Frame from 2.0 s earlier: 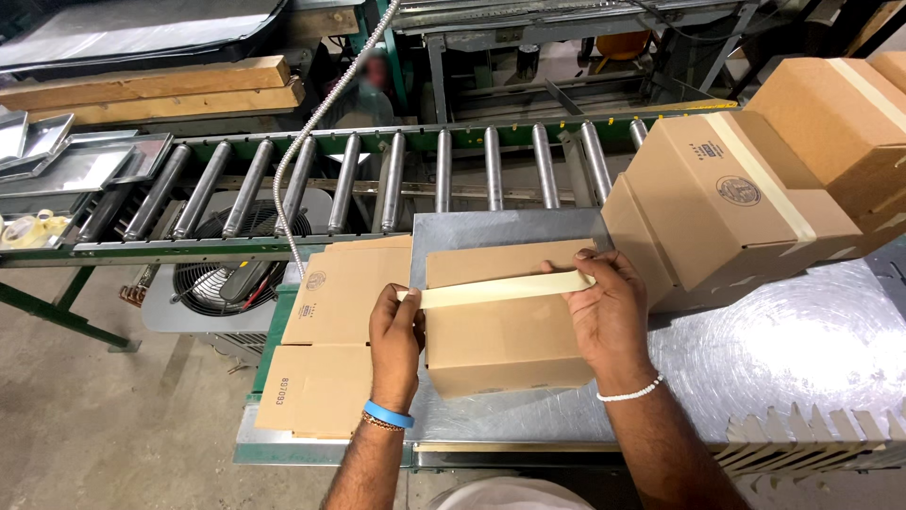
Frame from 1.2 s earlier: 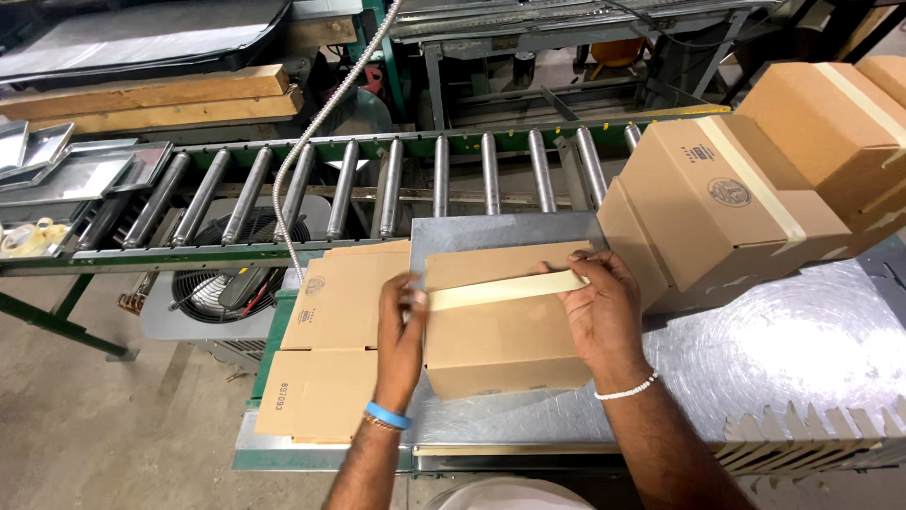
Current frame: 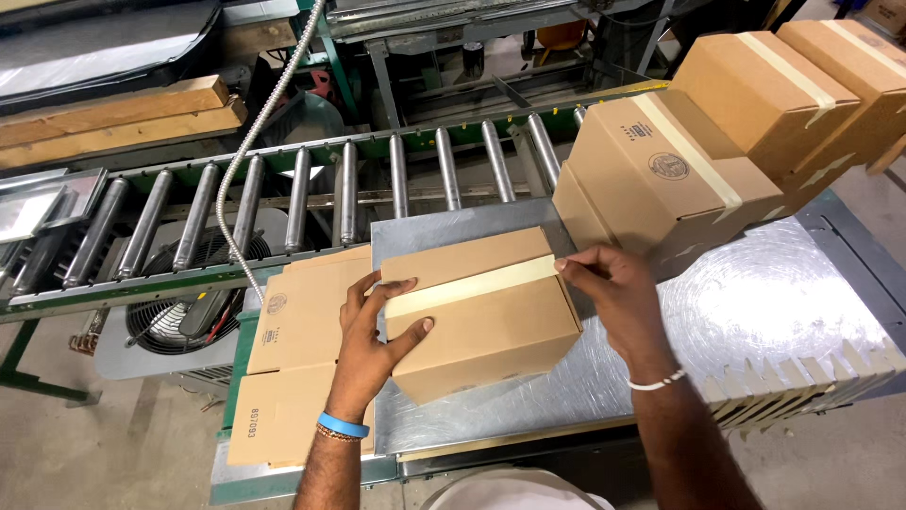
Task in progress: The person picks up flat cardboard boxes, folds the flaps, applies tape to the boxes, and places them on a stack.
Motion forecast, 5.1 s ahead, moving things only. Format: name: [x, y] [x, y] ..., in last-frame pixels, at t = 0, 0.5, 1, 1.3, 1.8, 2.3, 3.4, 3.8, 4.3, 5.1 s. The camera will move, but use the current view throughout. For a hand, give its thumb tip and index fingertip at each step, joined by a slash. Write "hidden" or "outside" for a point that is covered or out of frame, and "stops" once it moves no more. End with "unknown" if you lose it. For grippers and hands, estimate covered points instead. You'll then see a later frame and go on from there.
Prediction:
small cardboard box: [478, 313] [479, 313] [480, 314] [479, 314] [475, 311] [481, 311] [487, 324] [482, 335] [482, 340] [488, 344]
left hand: [434, 323]/[415, 281] [434, 323]/[416, 283] [433, 322]/[414, 283] [436, 324]/[415, 281] [588, 342]/[547, 272] [443, 340]/[396, 295] [364, 380]/[379, 366] [425, 380]/[410, 345] [433, 369]/[382, 315] [499, 392]/[444, 334]
right hand: [555, 262]/[556, 260] [554, 271]/[564, 276] [554, 265]/[565, 260] [545, 261]/[560, 264] [548, 265]/[562, 265] [549, 261]/[554, 270] [644, 302]/[595, 301] [567, 366]/[566, 318] [526, 356]/[595, 285] [607, 343]/[590, 311]

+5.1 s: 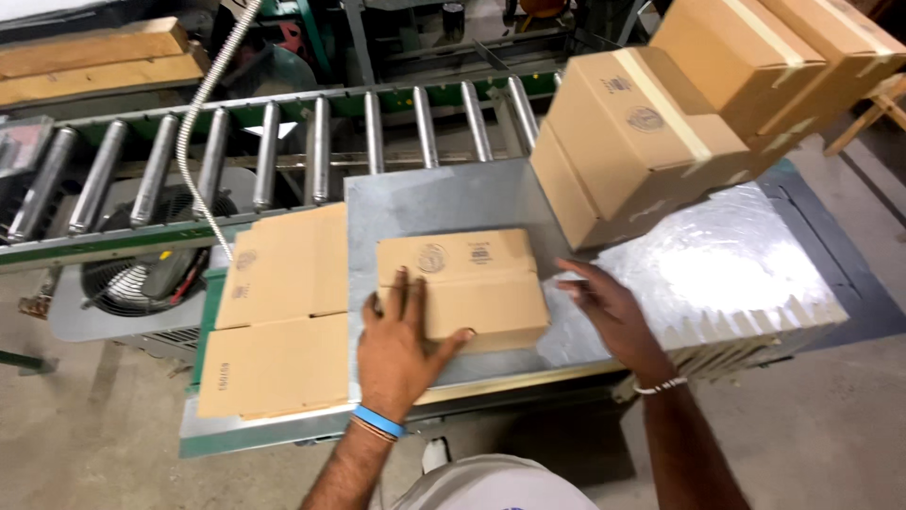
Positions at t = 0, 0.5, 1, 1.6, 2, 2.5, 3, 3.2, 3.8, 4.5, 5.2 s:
strip of masking tape: hidden [646, 373] [651, 372] [644, 434] [640, 450] [475, 318] [471, 281] [463, 275] [435, 266] [436, 278] [442, 277]
left hand: [471, 335]/[418, 282] [469, 339]/[420, 282] [468, 335]/[419, 281] [464, 334]/[419, 277] [468, 336]/[418, 276] [460, 335]/[424, 278] [505, 308]/[468, 244] [469, 302]/[447, 262] [366, 276]/[367, 276] [380, 285]/[379, 286] [376, 293]/[378, 299]
right hand: [575, 291]/[560, 261] [660, 346]/[651, 316] [661, 341]/[654, 316] [680, 476]/[669, 479] [637, 404]/[632, 407] [493, 272]/[505, 249] [469, 270]/[494, 244] [479, 257]/[504, 239] [495, 253]/[522, 244] [499, 268]/[523, 252] [494, 261]/[517, 248]

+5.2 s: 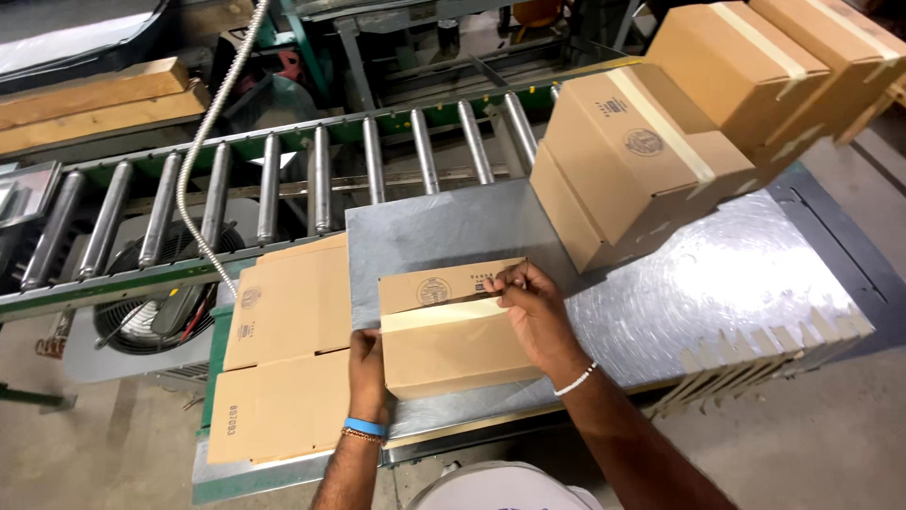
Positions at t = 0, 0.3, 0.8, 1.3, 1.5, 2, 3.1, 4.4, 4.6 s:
strip of masking tape: [446, 313] [454, 311] [461, 307] [465, 309] [464, 303] [455, 312] stops
left hand: [380, 330]/[383, 335] [442, 338]/[424, 291] [440, 340]/[419, 301] [443, 342]/[422, 303] [443, 341]/[422, 300] [373, 338]/[383, 333] [377, 323]/[370, 320] [369, 313]/[381, 332] [379, 314]/[386, 331]
right hand: [497, 298]/[520, 283] [499, 297]/[519, 287] [533, 298]/[534, 289] [535, 301]/[536, 295] [531, 287]/[530, 285] [530, 289]/[526, 287] [536, 295]/[532, 295] [532, 300]/[541, 302] [531, 300]/[542, 304]

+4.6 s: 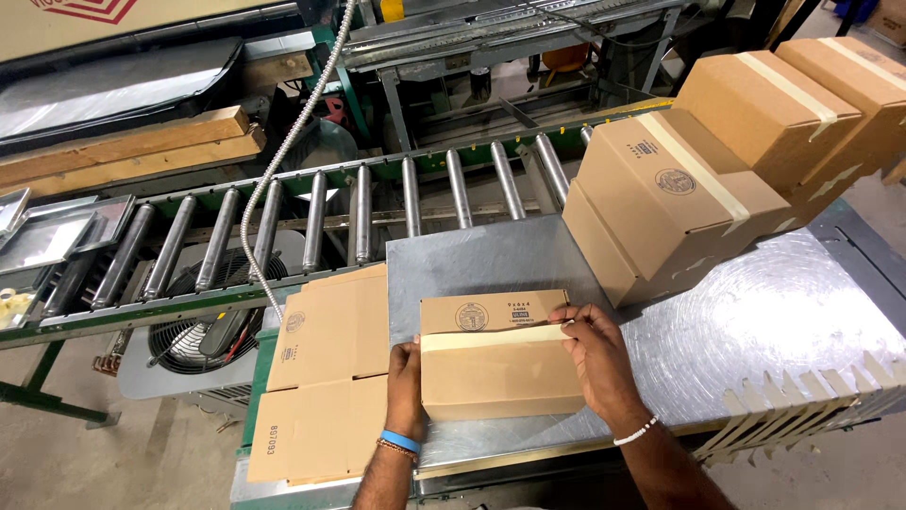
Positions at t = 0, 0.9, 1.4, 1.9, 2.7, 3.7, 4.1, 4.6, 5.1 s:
strip of masking tape: [493, 337] [493, 336] [495, 333] [494, 337] [496, 341] [512, 339] [494, 342] [497, 341] [504, 328]
left hand: [416, 338]/[421, 355] [401, 341]/[419, 346] [456, 367]/[447, 324] [455, 368]/[447, 324] [456, 366]/[447, 323] [555, 390]/[507, 325] [453, 376]/[412, 343] [450, 369]/[435, 337] [438, 326]/[421, 324]
right hand: [566, 328]/[577, 331] [566, 327]/[574, 328] [570, 317]/[572, 321] [574, 328]/[586, 340] [574, 332]/[584, 345] [573, 336]/[592, 346] [572, 337]/[568, 343] [580, 349]/[571, 354] [559, 446]/[568, 336]

